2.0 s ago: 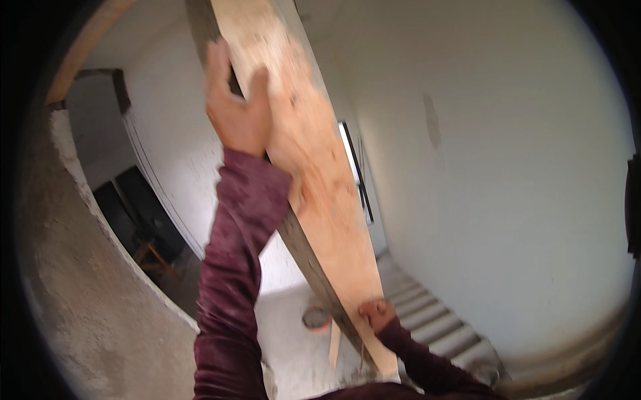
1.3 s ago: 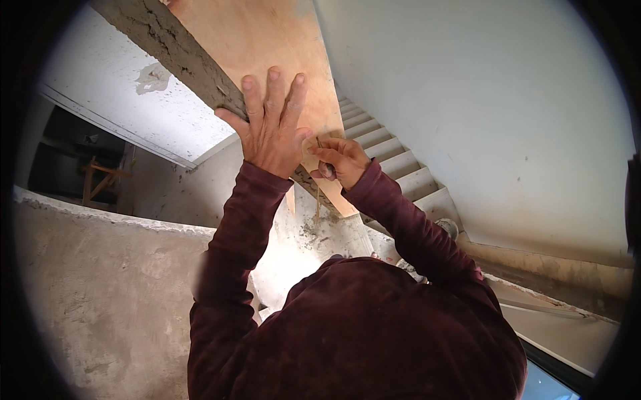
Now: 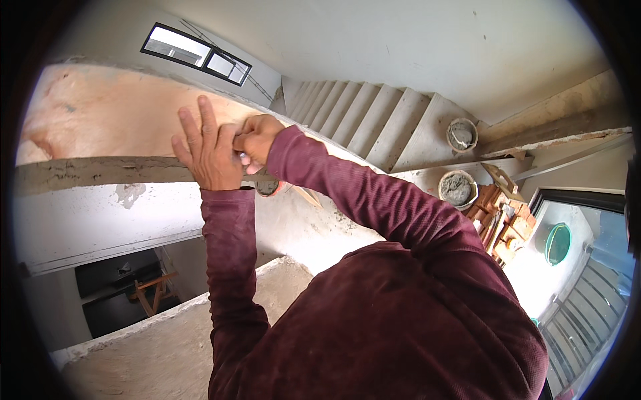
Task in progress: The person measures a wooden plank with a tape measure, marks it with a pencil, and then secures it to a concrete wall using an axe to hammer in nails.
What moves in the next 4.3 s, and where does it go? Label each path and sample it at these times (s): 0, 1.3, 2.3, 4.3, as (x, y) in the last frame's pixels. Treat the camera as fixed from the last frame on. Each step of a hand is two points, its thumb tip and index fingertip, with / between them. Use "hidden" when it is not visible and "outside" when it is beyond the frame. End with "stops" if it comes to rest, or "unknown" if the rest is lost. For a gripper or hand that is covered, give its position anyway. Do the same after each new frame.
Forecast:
long wooden plank: (160, 125) (305, 167) (171, 110) (168, 97)
yellow tape measure: hidden (519, 261) (280, 92) (134, 127)
left hand: (238, 138)/(232, 125) (203, 132)/(183, 112) (231, 132)/(227, 104) (231, 123)/(226, 95)
right hand: (235, 143)/(242, 147) (511, 255)/(523, 251) (308, 93)/(288, 63) (196, 81)/(183, 79)

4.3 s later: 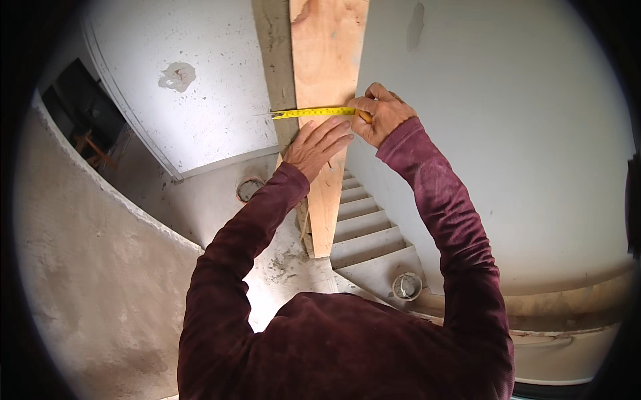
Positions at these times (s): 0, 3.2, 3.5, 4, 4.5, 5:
long wooden plank: (325, 90) (318, 181) (320, 100) stops
yellow tape measure: (365, 115) hidden (414, 357) hidden hidden hidden
axe with wooden handle: hidden (395, 370) (387, 310) (366, 157) (351, 217) (345, 221)
left hand: (331, 148)/(348, 134) (324, 148)/(343, 120) (335, 160)/(345, 132) (335, 162)/(352, 129) (331, 161)/(348, 129) (333, 161)/(346, 131)
right hand: (364, 117)/(358, 105) (390, 357)/(394, 358) (382, 317)/(386, 310) (356, 187)/(383, 165) (349, 223)/(352, 218) (349, 217)/(354, 207)

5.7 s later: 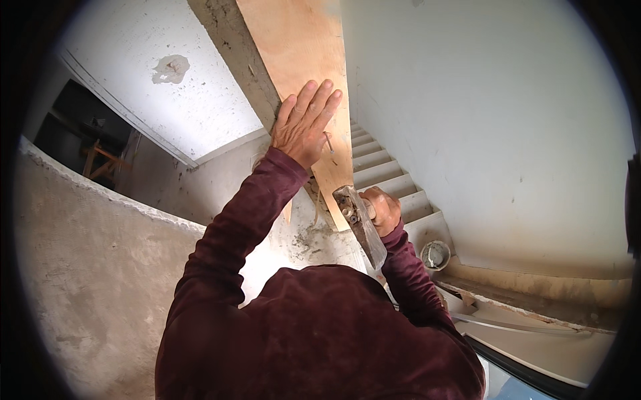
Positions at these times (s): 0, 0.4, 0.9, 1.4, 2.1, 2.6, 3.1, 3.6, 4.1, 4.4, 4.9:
long wooden plank: (306, 70) (306, 69) (310, 70) (311, 68) (312, 65) (319, 67) (317, 67) (317, 66) (318, 69) (314, 70) (312, 71)
axe with wooden handle: (362, 220) (367, 224) (377, 227) (355, 176) (384, 226) (397, 219) (366, 195) (354, 165) (360, 173) (369, 196) (357, 170)
right hand: (358, 203)/(362, 191) (355, 208)/(360, 197) (354, 201)/(361, 192) (357, 189)/(363, 183) (360, 194)/(364, 190) (361, 196)/(369, 190) (361, 192)/(367, 185) (361, 184)/(367, 180) (359, 184)/(365, 178) stops

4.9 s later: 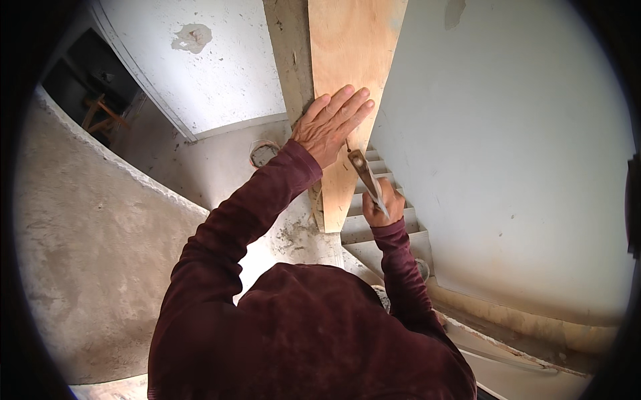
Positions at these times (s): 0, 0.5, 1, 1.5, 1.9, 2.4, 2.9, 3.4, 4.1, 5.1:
long wooden plank: (350, 74) (315, 65) (303, 51) (315, 48) (316, 48) (322, 52) (320, 46) (327, 47) (328, 52) (334, 48)
axe with wooden handle: (369, 180) (332, 212) (328, 207) (339, 182) (338, 183) (333, 200) (340, 186) (347, 176) (336, 197) (349, 172)
left hand: (338, 125)/(369, 102) (342, 149)/(338, 96) (334, 144)/(343, 97) (350, 145)/(345, 97) (350, 146)/(346, 97) (352, 139)/(351, 99) (343, 134)/(352, 99) (346, 133)/(359, 100) (355, 145)/(357, 100) (351, 140)/(361, 99)
right hand: (367, 190)/(373, 188) (344, 211)/(352, 202) (341, 202)/(350, 187) (351, 191)/(357, 181) (350, 191)/(358, 185) (347, 195)/(354, 187) (350, 193)/(358, 185) (358, 186)/(362, 182) (350, 193)/(357, 191) (356, 187)/(363, 181)

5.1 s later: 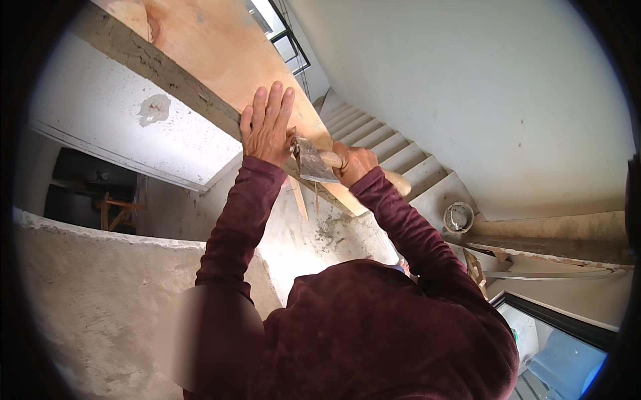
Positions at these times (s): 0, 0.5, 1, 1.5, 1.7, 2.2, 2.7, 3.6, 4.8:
long wooden plank: (240, 70) (288, 122) (288, 122) (288, 122) (288, 122) (288, 122) (288, 122) (334, 185) (333, 187)
axe with wooden handle: (324, 160) (406, 212) (404, 283) (376, 322) (367, 326) (386, 313) (389, 240) (377, 213) (378, 214)
left hand: (305, 132)/(292, 94) (283, 94)/(295, 64) (288, 112)/(285, 80) (330, 323)/(335, 319) (324, 319)/(317, 323) (341, 304)/(338, 301) (365, 229)/(369, 222) (353, 206)/(363, 199) (350, 206)/(361, 198)
right hand: (337, 169)/(340, 161) (402, 231)/(408, 227) (400, 305)/(407, 297) (370, 346)/(370, 342) (362, 351)/(360, 348) (379, 323)/(381, 317) (386, 252)/(390, 244) (375, 223)/(378, 214) (376, 225)/(378, 217)

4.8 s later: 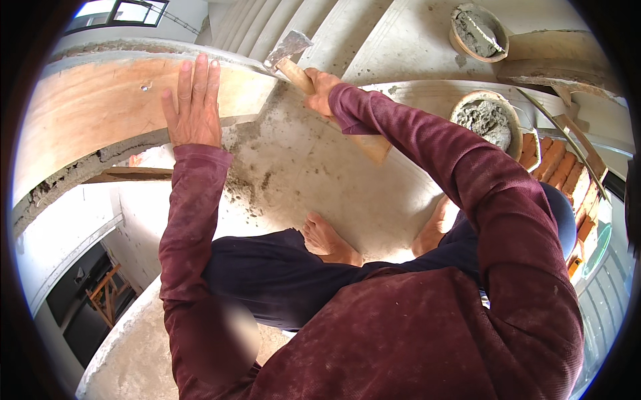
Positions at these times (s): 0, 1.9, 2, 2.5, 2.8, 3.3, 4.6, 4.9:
long wooden plank: (110, 110) hidden (44, 142) (68, 135) (60, 133) (31, 151) stops
axe with wooden handle: (298, 73) (290, 39) (291, 52) (294, 78) (293, 76) (289, 24) (221, 88) (282, 95)
left hand: (208, 102)/(214, 66) (162, 66)/(155, 52) (150, 67)/(138, 62) (138, 72)/(135, 63) (137, 69)/(138, 57) (127, 67)/(114, 64) (121, 65)/(113, 72) (132, 58)/(123, 56)
right hand: (309, 101)/(307, 80) (297, 55)/(297, 60) (298, 67)/(300, 72) (298, 90)/(303, 92) (298, 88)/(303, 92) (260, 76)/(258, 68) (229, 111)/(232, 106) (237, 113)/(233, 102)

